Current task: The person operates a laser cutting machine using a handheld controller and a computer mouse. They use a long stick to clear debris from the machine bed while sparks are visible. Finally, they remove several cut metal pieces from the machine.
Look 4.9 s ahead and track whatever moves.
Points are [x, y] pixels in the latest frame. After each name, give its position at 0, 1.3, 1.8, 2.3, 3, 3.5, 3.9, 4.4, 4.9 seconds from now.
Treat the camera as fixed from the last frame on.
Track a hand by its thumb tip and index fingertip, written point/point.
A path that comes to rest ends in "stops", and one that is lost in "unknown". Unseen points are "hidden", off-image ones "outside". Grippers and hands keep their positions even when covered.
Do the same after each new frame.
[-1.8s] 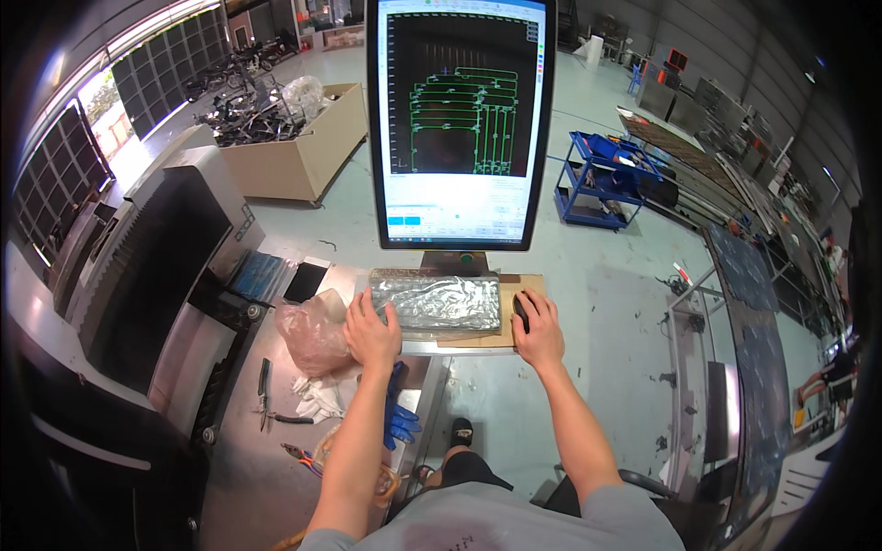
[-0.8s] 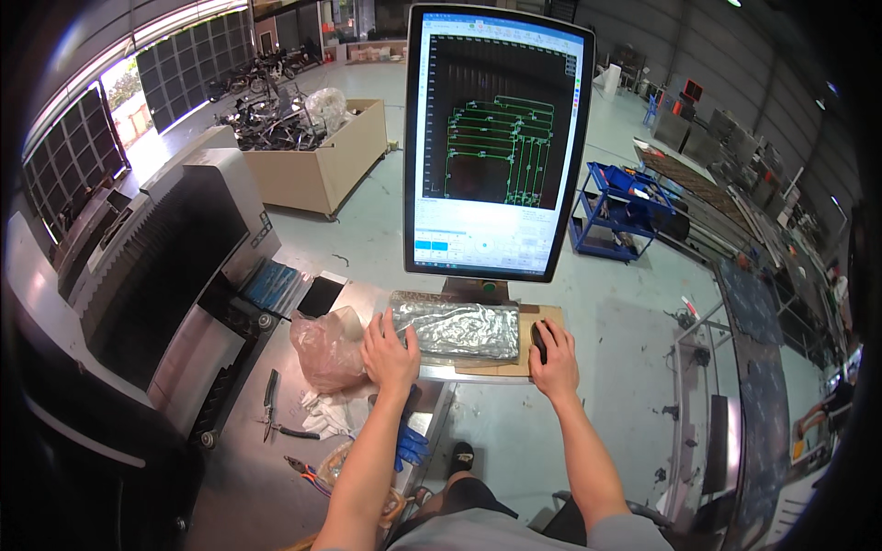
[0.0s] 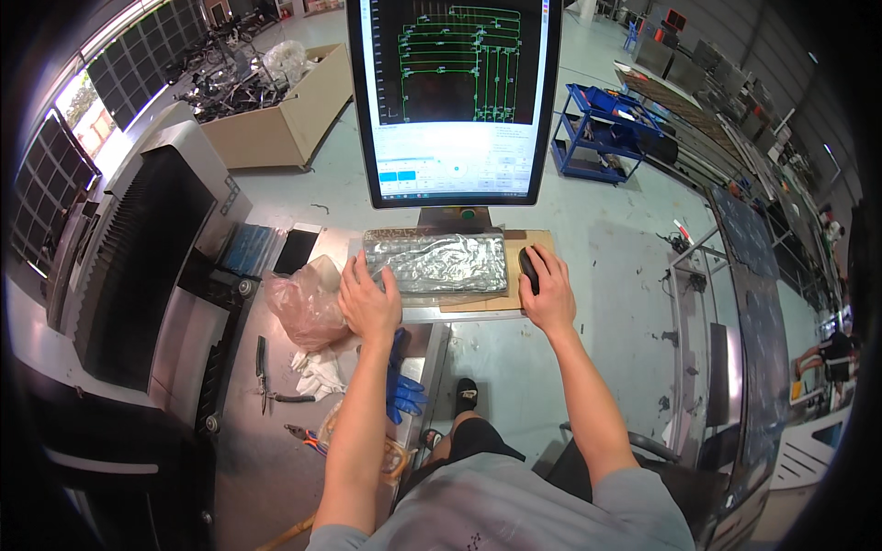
left hand: [385, 270]/[359, 253] [360, 253]/[335, 238] [372, 269]/[351, 251] [382, 270]/[357, 254] stops
right hand: [526, 277]/[530, 249] [501, 274]/[519, 241] [519, 278]/[522, 252] [527, 278]/[528, 251] stops

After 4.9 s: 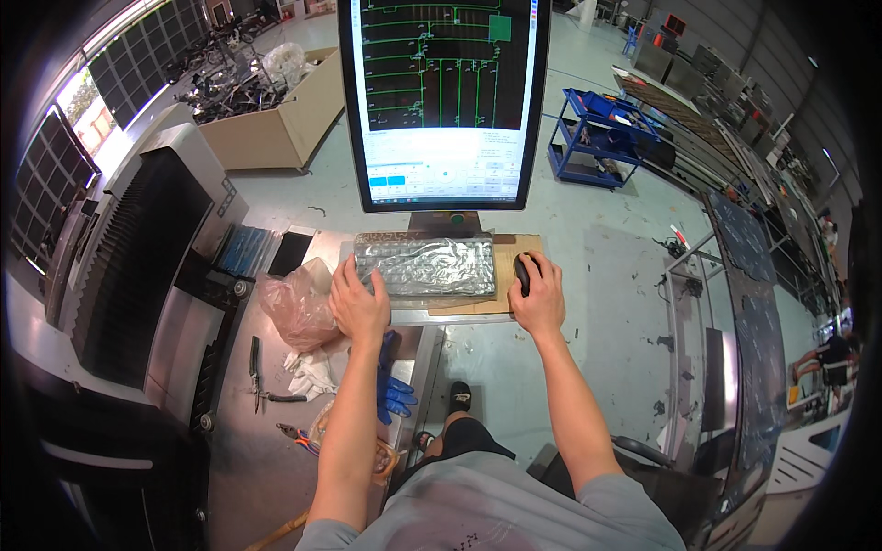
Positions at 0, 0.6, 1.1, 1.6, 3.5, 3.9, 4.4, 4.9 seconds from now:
black computer mouse: [522, 273] [523, 273] [520, 275] [521, 275] [521, 275] [532, 267] [544, 246] [539, 254]
plastic-wrapped handheld controller: [380, 456] [380, 456] [380, 456] [380, 456] [380, 456] [380, 456] [380, 456] [357, 436]
right hand: [519, 282]/[523, 258] [520, 282]/[524, 257] [516, 284]/[519, 260] [516, 283]/[519, 260] [520, 284]/[522, 260] [526, 274]/[528, 252] [535, 250]/[541, 229] [533, 258]/[531, 236]

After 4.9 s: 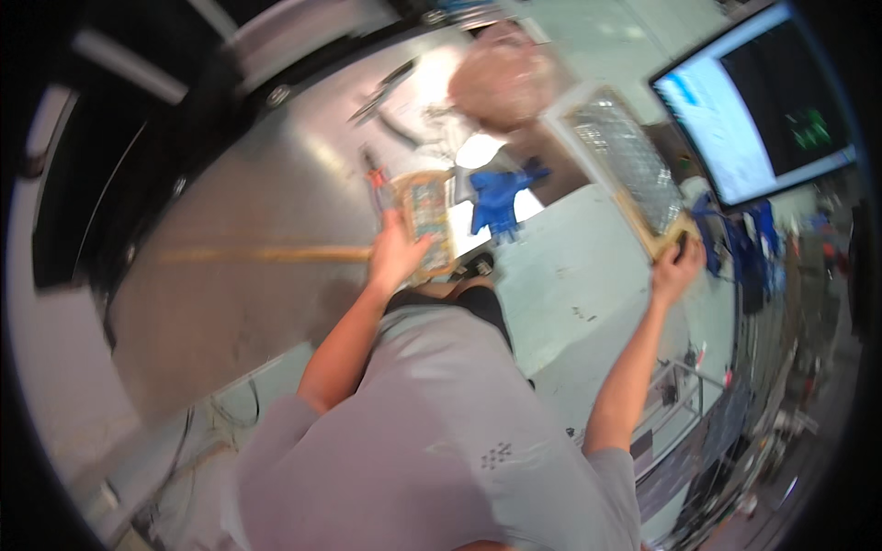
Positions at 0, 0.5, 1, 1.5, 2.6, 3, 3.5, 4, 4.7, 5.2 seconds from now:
left hand: [427, 235]/[401, 215] [412, 229]/[392, 211] [412, 227]/[391, 209] [419, 226]/[400, 208] [413, 228]/[393, 210] [410, 225]/[392, 208] [427, 232]/[402, 210] [435, 232]/[406, 213] [413, 227]/[394, 211] [423, 232]/[401, 212]

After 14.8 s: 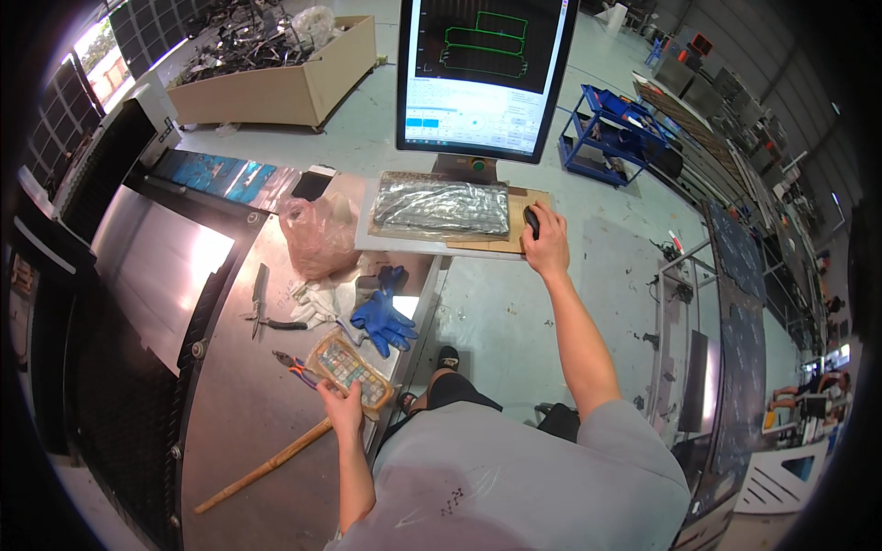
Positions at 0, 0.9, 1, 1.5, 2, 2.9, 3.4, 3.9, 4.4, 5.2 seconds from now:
black computer mouse: [532, 222] [531, 220] [531, 220] [531, 221] [530, 220] [530, 219] [532, 220] [530, 223] [517, 225] [525, 244]
left hand: [353, 381]/[333, 379] [352, 380]/[332, 378] [352, 380]/[332, 378] [351, 380]/[333, 378] [352, 380]/[332, 379] [353, 380]/[333, 378] [353, 378]/[333, 375] [352, 378]/[332, 376] [355, 381]/[333, 372] [353, 388]/[319, 363]
right hand: [529, 227]/[533, 207] [529, 225]/[533, 206] [529, 225]/[532, 206] [528, 225]/[532, 205] [528, 226]/[532, 206] [527, 225]/[531, 203] [528, 223]/[533, 205] [526, 227]/[530, 209] [512, 233]/[518, 205] [353, 360]/[346, 350]

